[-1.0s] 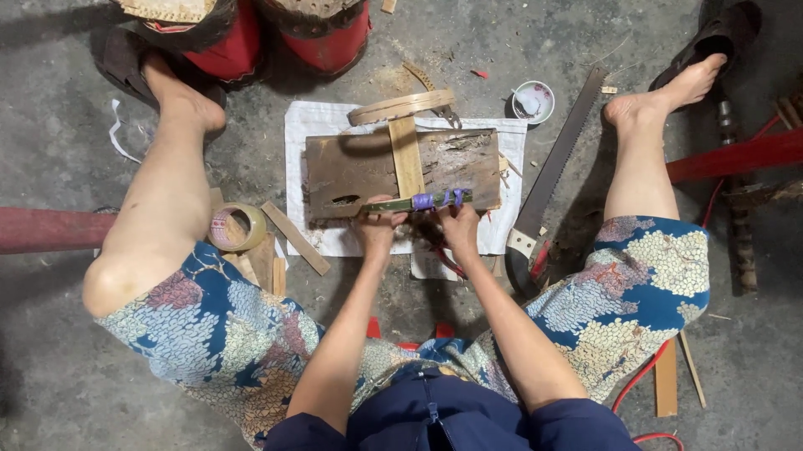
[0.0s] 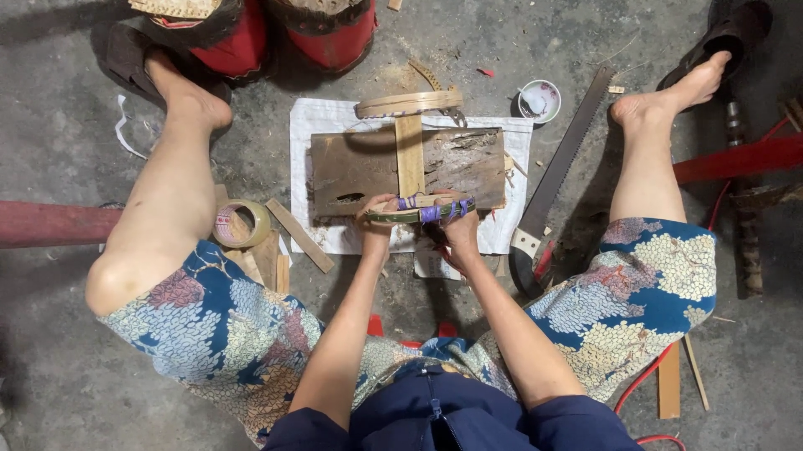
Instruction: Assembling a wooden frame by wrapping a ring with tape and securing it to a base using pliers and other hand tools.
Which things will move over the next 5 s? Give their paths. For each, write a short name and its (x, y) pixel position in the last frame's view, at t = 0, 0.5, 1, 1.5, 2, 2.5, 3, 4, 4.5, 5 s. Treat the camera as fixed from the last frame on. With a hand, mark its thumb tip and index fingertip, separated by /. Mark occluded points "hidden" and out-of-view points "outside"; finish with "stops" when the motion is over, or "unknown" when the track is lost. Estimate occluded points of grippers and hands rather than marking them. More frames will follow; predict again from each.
bamboo ring with purple bindings: (420, 209) (420, 212) (420, 207) (427, 205) (423, 201) (420, 200) (418, 192) (457, 176) (442, 174) (422, 193)
right hand: (435, 193)/(439, 190) (437, 194)/(437, 203) (439, 216)/(445, 215) (404, 253)/(404, 251) (401, 271)/(404, 266) (462, 217)/(477, 190) (455, 194)/(454, 180) (514, 176)/(500, 175) (488, 179)/(485, 171) (463, 193)/(464, 175)

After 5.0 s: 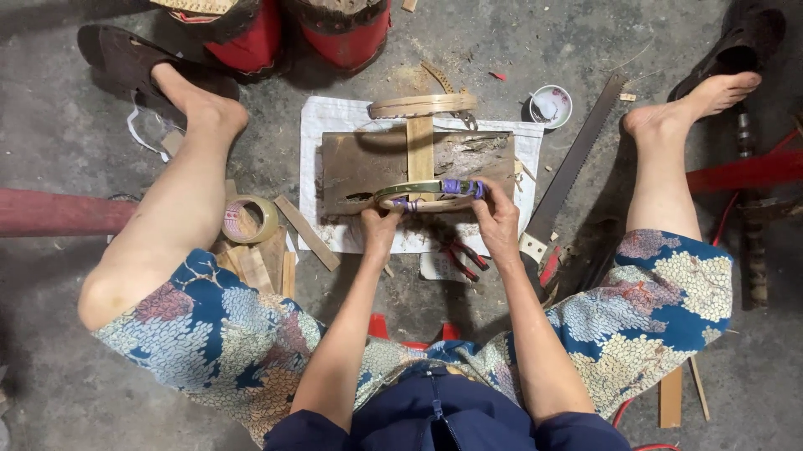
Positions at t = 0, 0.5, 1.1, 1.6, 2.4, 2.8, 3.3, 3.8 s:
bamboo ring with purple bindings: (429, 195) (429, 196) (468, 183) (457, 163) (440, 170) (441, 174) (431, 212) (431, 208)
left hand: (403, 207)/(396, 201) (398, 214)/(390, 206) (380, 141)/(359, 111) (422, 202)/(419, 191) (402, 195)/(404, 180) (400, 195)/(401, 184) (410, 211)/(406, 195) (409, 217)/(403, 203)
right hand: (471, 197)/(472, 179) (469, 199)/(467, 192) (484, 202)/(482, 193) (460, 204)/(465, 195) (468, 200)/(468, 199) (461, 205)/(465, 197) (449, 204)/(455, 196) (465, 217)/(468, 196)

